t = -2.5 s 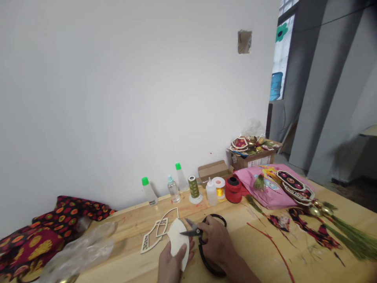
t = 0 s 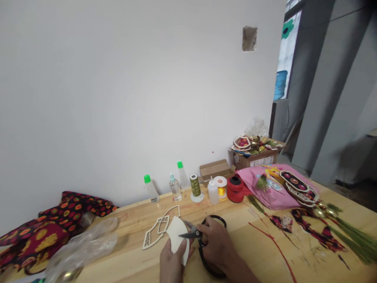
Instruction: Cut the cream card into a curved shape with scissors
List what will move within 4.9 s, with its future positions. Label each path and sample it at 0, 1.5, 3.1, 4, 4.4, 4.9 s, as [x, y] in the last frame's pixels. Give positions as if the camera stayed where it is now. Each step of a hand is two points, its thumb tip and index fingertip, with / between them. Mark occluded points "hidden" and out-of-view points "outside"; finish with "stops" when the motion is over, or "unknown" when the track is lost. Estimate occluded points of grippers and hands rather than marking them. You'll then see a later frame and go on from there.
cream fan-shaped card: [178, 237] [174, 244] [168, 244] [186, 224] [193, 225] [183, 223]
black-handled scissors: [200, 235] [198, 237] [202, 232] [226, 232] [224, 227] [224, 227]
left hand: [186, 239]/[180, 229] [182, 246]/[176, 237] [179, 241]/[173, 235] [197, 231]/[191, 219] [195, 222]/[195, 220] [187, 224]/[182, 230]
right hand: [203, 242]/[197, 237] [205, 243]/[196, 234] [211, 239]/[199, 226] [224, 231]/[215, 214] [199, 221]/[197, 227] [189, 222]/[190, 229]

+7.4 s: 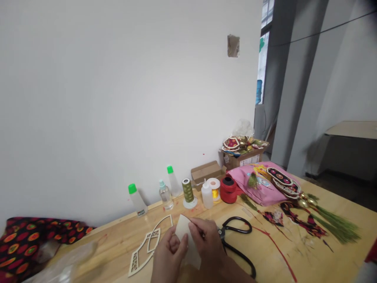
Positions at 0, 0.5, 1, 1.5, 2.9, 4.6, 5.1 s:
left hand: [188, 233]/[186, 229] [186, 237]/[183, 228] [186, 237]/[182, 225] [181, 229]/[181, 220] [188, 230]/[186, 227] [188, 240]/[180, 232] unknown
right hand: [190, 223]/[189, 237] [190, 232]/[186, 240] [190, 233]/[185, 240] [194, 220]/[191, 232] [193, 222]/[190, 232] [196, 219]/[192, 230] [196, 219]/[192, 231]

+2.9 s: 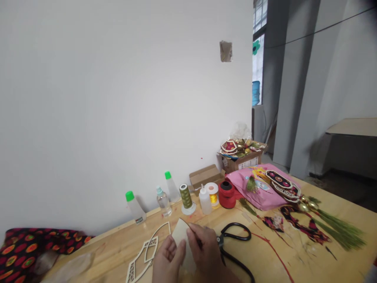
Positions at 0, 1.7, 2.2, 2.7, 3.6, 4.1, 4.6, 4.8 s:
cream fan-shaped card: [184, 242] [186, 242] [185, 248] [181, 261] [176, 255] [179, 255] [177, 257] [175, 260]
left hand: [185, 239]/[183, 235] [184, 250]/[177, 241] unknown
right hand: [190, 231]/[187, 241] [192, 228]/[188, 239] [191, 228]/[188, 240] [185, 236]/[185, 257] [178, 260]/[173, 234] [184, 261]/[176, 237] [180, 262]/[176, 235] [181, 258]/[175, 234]

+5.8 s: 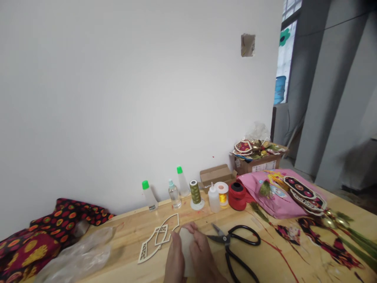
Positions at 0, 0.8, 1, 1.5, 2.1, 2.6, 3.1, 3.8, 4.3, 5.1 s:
cream fan-shaped card: [186, 248] [183, 250] [182, 250] [179, 248] [175, 247] [179, 244] [179, 250] [175, 248] [178, 247] [175, 250]
left hand: [173, 229]/[187, 227] [166, 229]/[182, 232] [167, 230]/[182, 229] [164, 228]/[180, 229] [157, 229]/[171, 221] [167, 229]/[183, 228] [165, 230]/[181, 230] [163, 229]/[177, 230] [162, 229]/[178, 227] [158, 231]/[172, 229]
right hand: [191, 245]/[182, 231] [189, 242]/[178, 228] [186, 243]/[179, 225] [183, 245]/[179, 225] [189, 233]/[185, 236] [186, 247]/[180, 240] [187, 241]/[181, 248] [185, 246]/[177, 231] [185, 237]/[183, 245] [202, 222]/[198, 226]

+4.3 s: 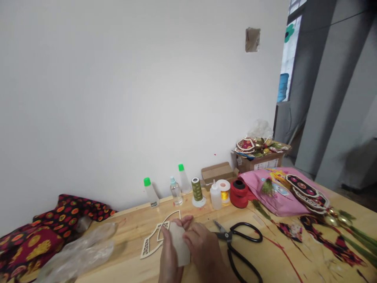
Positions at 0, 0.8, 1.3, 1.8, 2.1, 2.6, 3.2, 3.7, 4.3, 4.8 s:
cream fan-shaped card: [180, 244] [177, 247] [189, 248] [199, 251] [181, 239] [181, 237] [187, 248] [188, 248] [188, 245] [190, 243]
black-handled scissors: [229, 237] [229, 237] [229, 237] [228, 237] [225, 243] [206, 242] [208, 248] [209, 243] [209, 247] [209, 240]
left hand: [163, 226]/[180, 224] [160, 228]/[174, 226] [165, 230]/[182, 219] [194, 245]/[200, 228] [172, 227]/[183, 215] [173, 225]/[183, 215] [181, 238]/[185, 231] [183, 239]/[187, 236] stops
right hand: [187, 234]/[185, 242] [204, 218]/[200, 223] unknown

